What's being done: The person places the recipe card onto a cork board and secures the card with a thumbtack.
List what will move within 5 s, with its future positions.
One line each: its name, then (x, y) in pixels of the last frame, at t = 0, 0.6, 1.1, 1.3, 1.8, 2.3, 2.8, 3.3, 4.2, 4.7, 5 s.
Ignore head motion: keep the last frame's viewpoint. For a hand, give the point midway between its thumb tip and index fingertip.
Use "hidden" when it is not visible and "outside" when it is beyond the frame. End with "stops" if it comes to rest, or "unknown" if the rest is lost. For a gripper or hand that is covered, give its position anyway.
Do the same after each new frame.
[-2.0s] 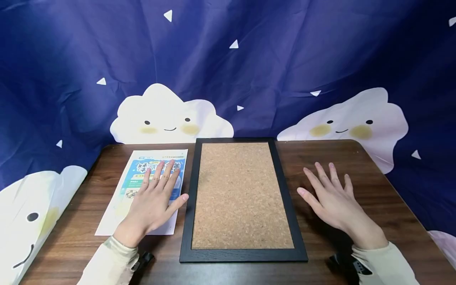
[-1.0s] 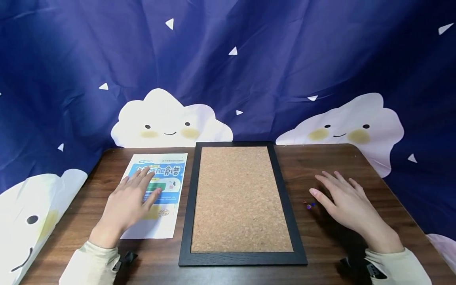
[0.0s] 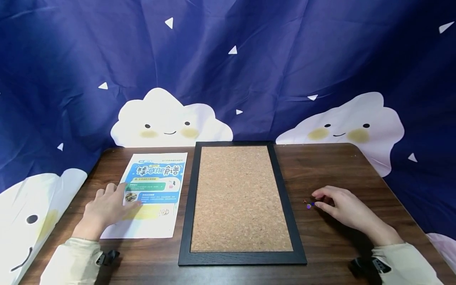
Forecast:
colorful printed recipe card: (145, 193) (145, 193) (146, 193) (146, 193) (148, 192) (143, 187) (143, 172) (169, 174) (222, 190) (231, 191) (234, 192)
left hand: (138, 193) (136, 196) (135, 196) (134, 195) (128, 189) (120, 182) (114, 173) (136, 173) (195, 191) (205, 193) (208, 192)
right hand: (318, 201) (315, 206) (314, 208) (314, 209) (312, 208) (312, 209) (313, 206) (309, 203) (306, 206) (305, 212) (305, 210)

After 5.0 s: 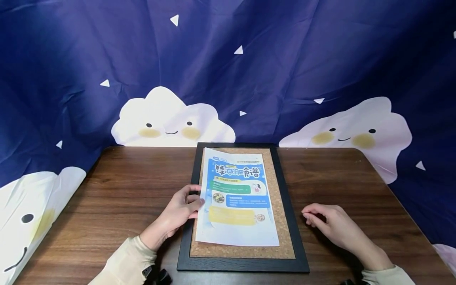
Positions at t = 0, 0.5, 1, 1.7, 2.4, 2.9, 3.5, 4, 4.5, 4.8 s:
green thumbtack: hidden hidden hidden (292, 209) (273, 198) (263, 192) (259, 192) (256, 191) (252, 188) (248, 186)
right hand: (308, 216) (306, 214) (304, 215) (296, 212) (277, 200) (268, 194) (265, 194) (262, 193) (257, 190) (253, 189)

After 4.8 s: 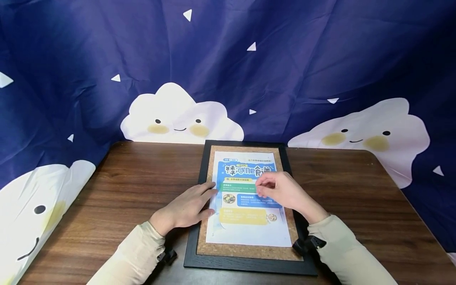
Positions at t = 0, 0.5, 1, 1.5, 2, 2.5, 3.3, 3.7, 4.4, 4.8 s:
green thumbtack: (256, 186) (251, 181) (247, 178) (244, 174) (239, 171) (236, 166) (233, 162) (231, 160) (222, 158) (222, 156)
right hand: (262, 188) (256, 184) (252, 180) (250, 176) (246, 173) (242, 168) (240, 162) (237, 161) (227, 159) (228, 156)

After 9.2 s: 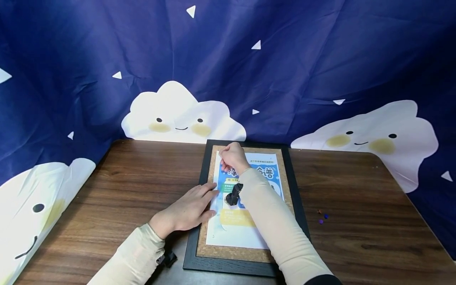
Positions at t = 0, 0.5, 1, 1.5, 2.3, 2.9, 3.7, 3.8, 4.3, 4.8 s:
right hand: (225, 154) (226, 153) (225, 152) (225, 156) (228, 164) (236, 169) (250, 176) (251, 177) (262, 182) (269, 186)

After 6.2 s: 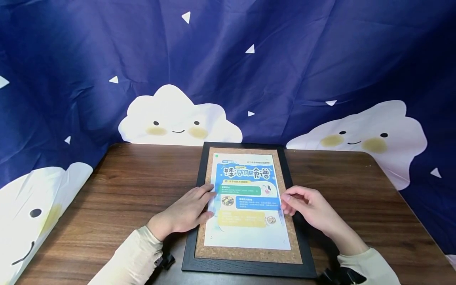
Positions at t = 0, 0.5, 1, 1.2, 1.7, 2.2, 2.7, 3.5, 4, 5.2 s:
purple thumbtack: (317, 220) (317, 220) (317, 220) (317, 220) (317, 220) (317, 220) (317, 220) (316, 216) (314, 215) (300, 198)
right hand: (287, 198) (297, 200) (309, 204) (312, 206) (319, 210) (323, 218) (322, 220) (322, 220) (319, 218) (306, 198)

